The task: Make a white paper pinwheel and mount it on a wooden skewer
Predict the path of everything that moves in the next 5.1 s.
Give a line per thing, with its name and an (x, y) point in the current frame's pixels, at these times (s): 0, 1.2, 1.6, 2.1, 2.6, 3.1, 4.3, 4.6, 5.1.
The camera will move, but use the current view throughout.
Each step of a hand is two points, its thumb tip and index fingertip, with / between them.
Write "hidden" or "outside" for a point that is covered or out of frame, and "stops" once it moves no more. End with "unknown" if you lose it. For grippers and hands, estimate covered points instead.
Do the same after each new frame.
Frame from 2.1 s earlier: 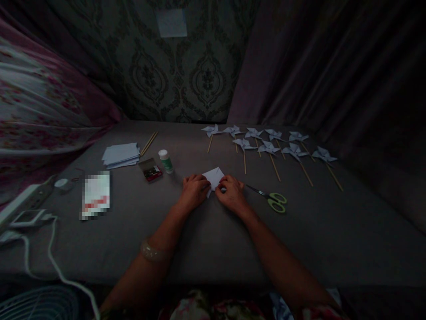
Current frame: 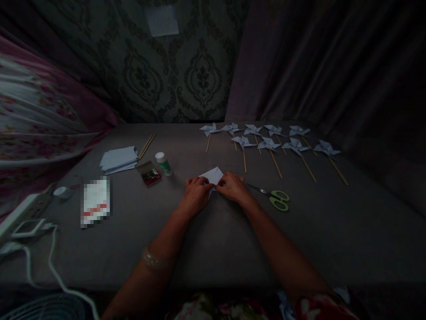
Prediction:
left hand: (209, 189)/(216, 186) (209, 190)/(215, 190) (199, 183)/(203, 181) (213, 191)/(209, 186) (207, 192)/(208, 189) (202, 185)/(204, 184) (209, 192)/(212, 192) stops
right hand: (216, 186)/(218, 188) (218, 187)/(212, 186) (218, 187)/(212, 187) (218, 185)/(212, 186) (233, 180)/(228, 175) (229, 187)/(219, 179) (217, 196)/(215, 197) (217, 192)/(216, 193) (217, 188)/(218, 190)

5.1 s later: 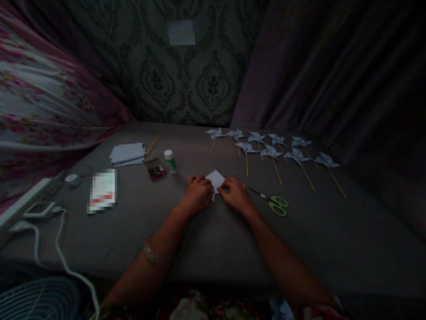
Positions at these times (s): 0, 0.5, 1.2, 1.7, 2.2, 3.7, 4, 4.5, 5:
left hand: (211, 192)/(214, 194) (211, 192)/(214, 194) (212, 193)/(216, 193) (212, 193)/(217, 193) (212, 193)/(216, 194) (200, 180)/(203, 182) (204, 183)/(206, 185) (209, 184)/(205, 186) (207, 187)/(204, 187)
right hand: (219, 189)/(220, 190) (219, 188)/(220, 191) (218, 187)/(220, 190) (218, 187)/(221, 190) (222, 186)/(219, 187) (219, 187)/(214, 190) (220, 186)/(214, 189) (234, 178)/(226, 175) (239, 186)/(231, 179)

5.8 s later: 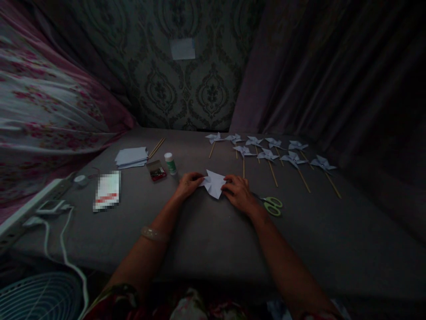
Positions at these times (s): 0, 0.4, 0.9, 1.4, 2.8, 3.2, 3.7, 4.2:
left hand: (204, 179)/(205, 178) (207, 180)/(209, 179) (208, 187)/(209, 188) (210, 192)/(212, 196) stops
right hand: (224, 191)/(221, 190) (220, 196)/(218, 196) (217, 198)/(216, 199) (216, 194)/(215, 196) (217, 189)/(218, 192) (216, 189)/(218, 192) (216, 189)/(218, 192) (217, 191)/(212, 188)

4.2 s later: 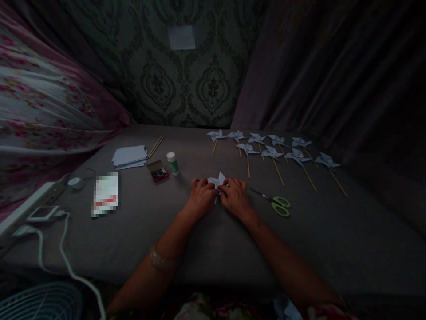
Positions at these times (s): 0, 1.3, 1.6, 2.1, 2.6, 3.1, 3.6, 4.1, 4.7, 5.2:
left hand: (215, 194)/(219, 195) (210, 188)/(211, 190) (211, 189)/(212, 189) (212, 190)/(212, 189) (211, 192)/(207, 192) (205, 183)/(206, 183) (209, 179)/(211, 179) (216, 190)/(217, 191) (218, 195)/(219, 198) (217, 195)/(218, 197)
right hand: (222, 192)/(217, 189) (225, 189)/(217, 191) (227, 187)/(218, 187) (224, 191)/(216, 191) (239, 186)/(231, 179) (237, 189)/(229, 182) (228, 197)/(225, 197) (226, 201)/(224, 201) (225, 199)/(224, 200) (225, 195)/(225, 197)

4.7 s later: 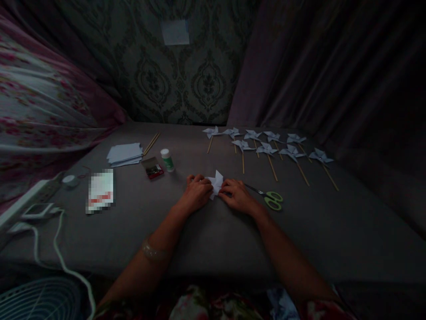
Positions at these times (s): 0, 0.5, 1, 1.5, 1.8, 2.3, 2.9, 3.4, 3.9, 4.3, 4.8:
left hand: (212, 191)/(213, 194) (211, 191)/(213, 193) (212, 191)/(213, 194) (212, 191)/(214, 195) (212, 192)/(216, 192) (211, 192)/(217, 192) (211, 192)/(216, 193) (212, 192)/(217, 193) (202, 178)/(206, 178) (195, 174)/(200, 173) (195, 175)/(199, 173)
right hand: (219, 195)/(218, 196) (219, 191)/(220, 192) (219, 189)/(220, 191) (219, 188)/(221, 191) (219, 188)/(220, 191) (219, 188)/(220, 191) (220, 185)/(220, 187) (220, 190)/(214, 189) (219, 188)/(214, 191) (217, 187)/(214, 191) (228, 181)/(216, 180)

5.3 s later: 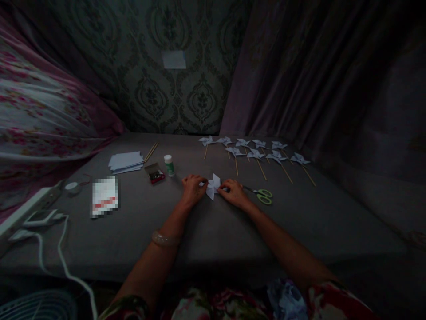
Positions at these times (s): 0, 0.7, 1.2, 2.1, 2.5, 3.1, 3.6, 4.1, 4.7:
left hand: (206, 183)/(208, 183) (210, 190)/(212, 191) (211, 192)/(215, 191) (212, 192)/(213, 196) (211, 192)/(214, 195) (211, 193)/(213, 197) (205, 184)/(208, 185) (198, 177)/(201, 176) (177, 170)/(176, 171)
right hand: (218, 190)/(219, 191) (217, 189)/(218, 190) (216, 189)/(217, 190) (217, 192)/(215, 193) (219, 191)/(215, 192) (216, 190)/(213, 192) (215, 188)/(212, 191) (225, 181)/(220, 178) (224, 184)/(226, 187)

